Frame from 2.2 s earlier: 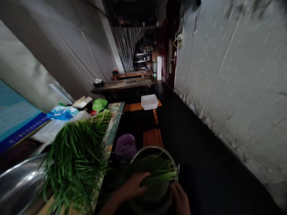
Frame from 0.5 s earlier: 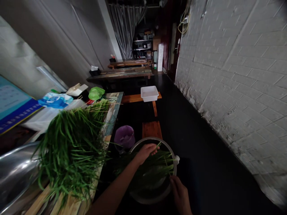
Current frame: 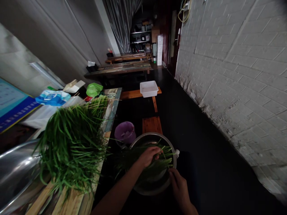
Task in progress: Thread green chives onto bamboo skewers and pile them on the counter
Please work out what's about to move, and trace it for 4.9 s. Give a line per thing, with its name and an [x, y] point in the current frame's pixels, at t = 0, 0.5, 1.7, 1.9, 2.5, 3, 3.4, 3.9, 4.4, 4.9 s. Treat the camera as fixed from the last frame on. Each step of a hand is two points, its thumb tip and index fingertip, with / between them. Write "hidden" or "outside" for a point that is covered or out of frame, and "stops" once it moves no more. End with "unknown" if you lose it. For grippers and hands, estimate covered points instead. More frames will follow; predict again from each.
bamboo skewer of green chives: [155, 168] [154, 168] [156, 165] [155, 166] [156, 167] [156, 166] [155, 166] [159, 166] stops
green chive stalk: hidden hidden hidden hidden [161, 150] [160, 150] [162, 156] hidden hidden hidden
left hand: [162, 149]/[162, 153] [161, 148]/[161, 152] [156, 137]/[157, 136] [148, 132]/[150, 130] [164, 148]/[164, 153] [163, 148]/[164, 153] [164, 157]/[163, 161] [164, 147]/[165, 147] [165, 146]/[166, 149] [165, 147]/[166, 150]
right hand: [170, 173]/[166, 171] [169, 172]/[165, 171] [170, 171]/[166, 174] [170, 171]/[166, 172] [171, 171]/[167, 171] [170, 169]/[166, 170] [170, 169]/[167, 173] [173, 171]/[169, 173] [173, 168]/[169, 171] [172, 167]/[169, 170]

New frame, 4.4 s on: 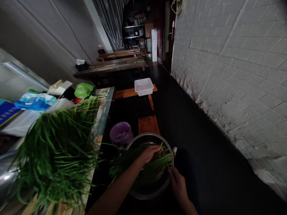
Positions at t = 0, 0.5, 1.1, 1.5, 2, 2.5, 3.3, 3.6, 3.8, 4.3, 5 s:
bamboo skewer of green chives: [155, 166] [155, 166] [155, 165] [153, 161] [161, 144] [157, 172] [155, 169] [155, 168] [155, 161] [156, 160] [157, 155]
left hand: [161, 148]/[163, 150] [161, 148]/[162, 151] [161, 149]/[162, 153] [161, 152]/[163, 152] [150, 165]/[159, 154] [161, 158]/[162, 156] [164, 151]/[165, 154] [165, 153]/[165, 157] [166, 153]/[167, 153] [166, 153]/[165, 157] [161, 165]/[166, 161]
right hand: [169, 170]/[166, 173] [169, 170]/[166, 172] [169, 169]/[166, 170] [168, 162]/[165, 164] [183, 147]/[179, 152] [174, 177]/[172, 182] [172, 172]/[170, 175] [172, 170]/[170, 173] [173, 165]/[170, 168] [176, 163]/[173, 165] [172, 155]/[170, 161]

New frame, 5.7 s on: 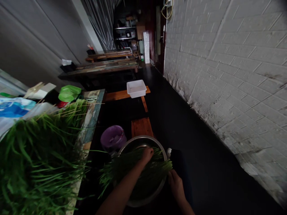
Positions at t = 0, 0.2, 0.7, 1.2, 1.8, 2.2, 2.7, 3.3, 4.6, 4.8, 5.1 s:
green chive stalk: [152, 152] [151, 148] [153, 151] [152, 150] [153, 150] [153, 151] [155, 158] hidden hidden hidden hidden
left hand: [153, 152]/[154, 152] [152, 149]/[153, 150] [156, 150]/[158, 151] [156, 151]/[155, 152] [155, 151]/[155, 151] [156, 152]/[155, 152] [157, 159]/[157, 159] [154, 151]/[156, 151] [155, 150]/[155, 150] stops
right hand: [169, 171]/[168, 177] [168, 172]/[167, 178] [165, 171]/[164, 175] [165, 171]/[163, 175] [165, 171]/[163, 175] [165, 171]/[162, 175] [164, 170]/[162, 175] [168, 172]/[167, 178] [165, 171]/[164, 175] stops

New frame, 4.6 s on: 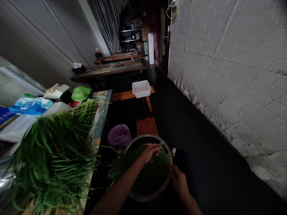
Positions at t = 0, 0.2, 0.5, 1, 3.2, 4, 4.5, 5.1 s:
bamboo skewer of green chives: [154, 168] [154, 168] [154, 167] [154, 168] [150, 164] [148, 168] [152, 163] [158, 163]
green chive stalk: [158, 147] [157, 146] [158, 146] [158, 147] [150, 147] [150, 153] hidden hidden
left hand: [160, 148]/[160, 148] [160, 148]/[160, 147] [160, 147]/[159, 147] [161, 150]/[157, 147] [150, 149]/[152, 150] [153, 154]/[154, 155] [160, 151]/[161, 155] [158, 178]/[161, 172]
right hand: [170, 168]/[169, 173] [171, 168]/[169, 172] [171, 169]/[169, 173] [171, 168]/[169, 173] [162, 171]/[160, 174] [162, 169]/[162, 175] [167, 161]/[167, 168] [173, 166]/[172, 172]

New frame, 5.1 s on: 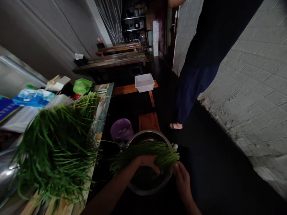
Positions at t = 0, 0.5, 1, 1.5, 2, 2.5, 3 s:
bamboo skewer of green chives: [159, 160] [159, 166] [157, 167] [154, 167] [154, 166] [155, 166] [158, 164]
left hand: [159, 175]/[162, 170] [158, 148]/[160, 148] [160, 142]/[161, 143] [161, 146]/[160, 145] [160, 143]/[161, 146] [162, 150]/[162, 153] [155, 142]/[157, 142]
right hand: [175, 165]/[174, 171] [174, 170]/[172, 176] [172, 170]/[171, 175] [169, 168]/[167, 171] [169, 167]/[168, 172] [169, 167]/[168, 172] [173, 168]/[172, 174]

